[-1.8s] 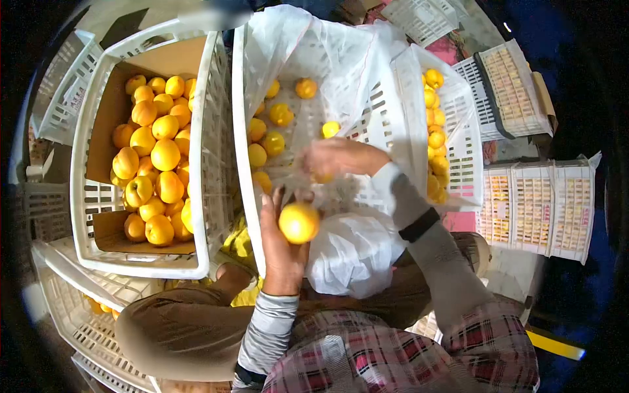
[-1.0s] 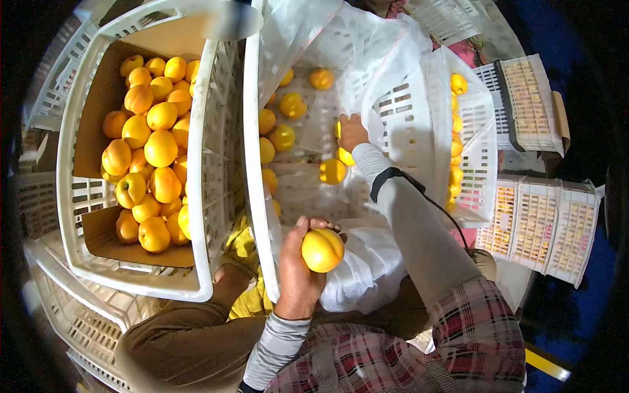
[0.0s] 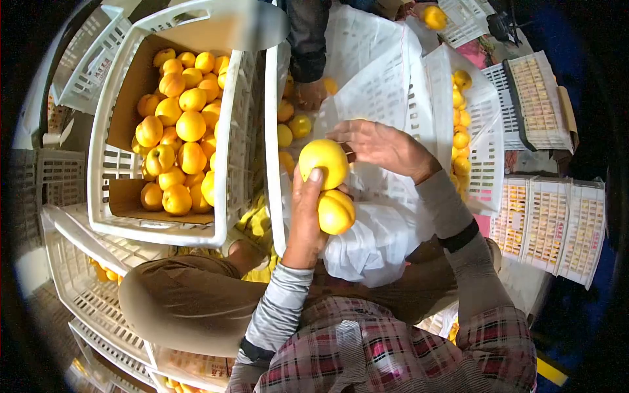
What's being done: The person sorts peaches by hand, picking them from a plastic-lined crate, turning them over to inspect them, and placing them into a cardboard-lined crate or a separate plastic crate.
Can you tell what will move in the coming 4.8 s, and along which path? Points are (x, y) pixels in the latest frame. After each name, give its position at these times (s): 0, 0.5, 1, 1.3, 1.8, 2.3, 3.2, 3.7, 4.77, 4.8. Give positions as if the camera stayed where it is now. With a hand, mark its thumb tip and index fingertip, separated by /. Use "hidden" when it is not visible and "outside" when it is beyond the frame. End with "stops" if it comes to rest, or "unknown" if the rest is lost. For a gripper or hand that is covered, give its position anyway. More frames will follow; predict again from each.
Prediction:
yellow peach with a crease: (334, 211) (349, 222) (268, 188) hidden hidden hidden hidden hidden hidden hidden
pale yellow peach: (323, 163) (341, 166) (346, 116) (346, 116) (324, 114) (490, 144) hidden hidden hidden hidden
round yellow peach: (361, 128) (361, 128) (361, 128) (361, 128) (361, 128) (361, 128) (361, 128) (352, 130) (314, 169) (314, 170)
golden yellow peach: (345, 159) (345, 159) (345, 159) (345, 159) (345, 159) (345, 159) (345, 159) (345, 159) (339, 129) (341, 123)
left hand: (320, 171)/(320, 156) (356, 188)/(317, 153) (229, 159)/(257, 134) (229, 156)/(261, 127) (326, 172)/(328, 165) (376, 179)/(380, 171) (345, 173)/(351, 168) (336, 169)/(344, 164) (284, 161)/(307, 150) (284, 161)/(307, 150)
right hand: (369, 127)/(336, 126) (357, 168)/(345, 142) (407, 102)/(388, 104) (351, 110)/(348, 112) (318, 123)/(327, 113) (483, 143)/(476, 143) (356, 115)/(359, 114) (352, 137)/(354, 120) (340, 114)/(334, 121) (348, 102)/(333, 114)

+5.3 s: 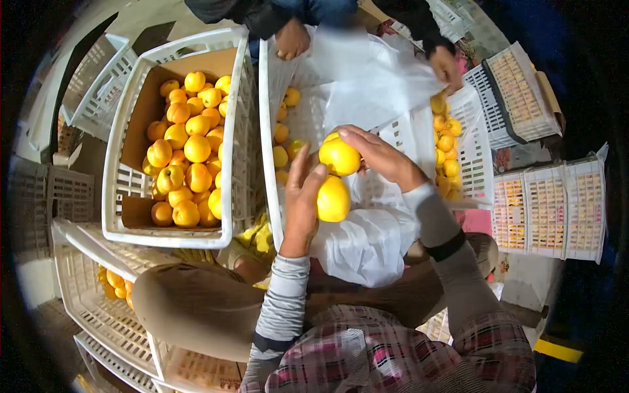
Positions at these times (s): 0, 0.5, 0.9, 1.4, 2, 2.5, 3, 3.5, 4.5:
round yellow peach: (331, 198) (334, 217) (260, 201) (188, 180) (195, 191) stops
golden yellow peach: (339, 155) (331, 168) (234, 156) (168, 183) (213, 163) stops
orange-yellow peach: (282, 181) (282, 181) (282, 181) (282, 181) (284, 175) (299, 156) (311, 210) (323, 226) (309, 240)
yellow peach: (279, 156) (279, 156) (279, 156) (279, 156) (279, 156) (279, 156) (279, 156) (282, 163) (294, 185)
left hand: (316, 167)/(311, 148) (321, 180)/(343, 172) (209, 180)/(259, 148) (157, 193)/(168, 171) (337, 215)/(343, 204) (304, 199)/(304, 185) (284, 192)/(309, 184) (301, 204)/(325, 206) (267, 202)/(311, 189)
right hand: (349, 128)/(333, 136) (355, 159)/(342, 147) (365, 153)/(349, 149) (361, 172)/(355, 171) (287, 181)/(290, 173) (299, 153)/(294, 151) (339, 136)/(317, 143) (292, 171)/(296, 164) (322, 175)/(284, 165)

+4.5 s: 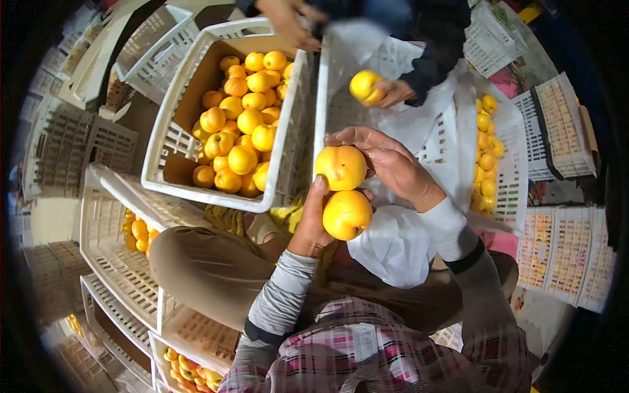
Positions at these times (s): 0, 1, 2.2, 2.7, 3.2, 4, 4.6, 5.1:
red-blushed peach: hidden hidden (361, 152) (391, 170) (367, 184) (395, 200) (405, 219) (404, 254)
left hand: (314, 172)/(356, 171) (277, 157)/(297, 153) (384, 254)/(392, 252) (367, 202)/(353, 166) (373, 199)/(353, 163) (389, 207)/(385, 170) (393, 219)/(394, 182) (414, 236)/(419, 227)
right hand: (371, 152)/(337, 139) (368, 161)/(364, 164) (362, 169)/(362, 134) (409, 149)/(378, 177) (394, 175)/(363, 192) (395, 226)/(417, 181) (402, 244)/(434, 206) (434, 255)/(403, 236)

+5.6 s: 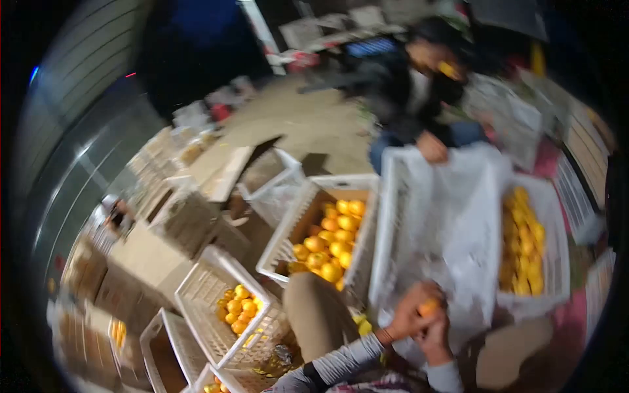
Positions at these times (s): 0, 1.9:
red-blushed peach: (429, 308) (561, 360)
left hand: (437, 313)/(439, 297) (458, 298)/(464, 288)
right hand: (439, 305)/(421, 303) (547, 369)/(566, 352)

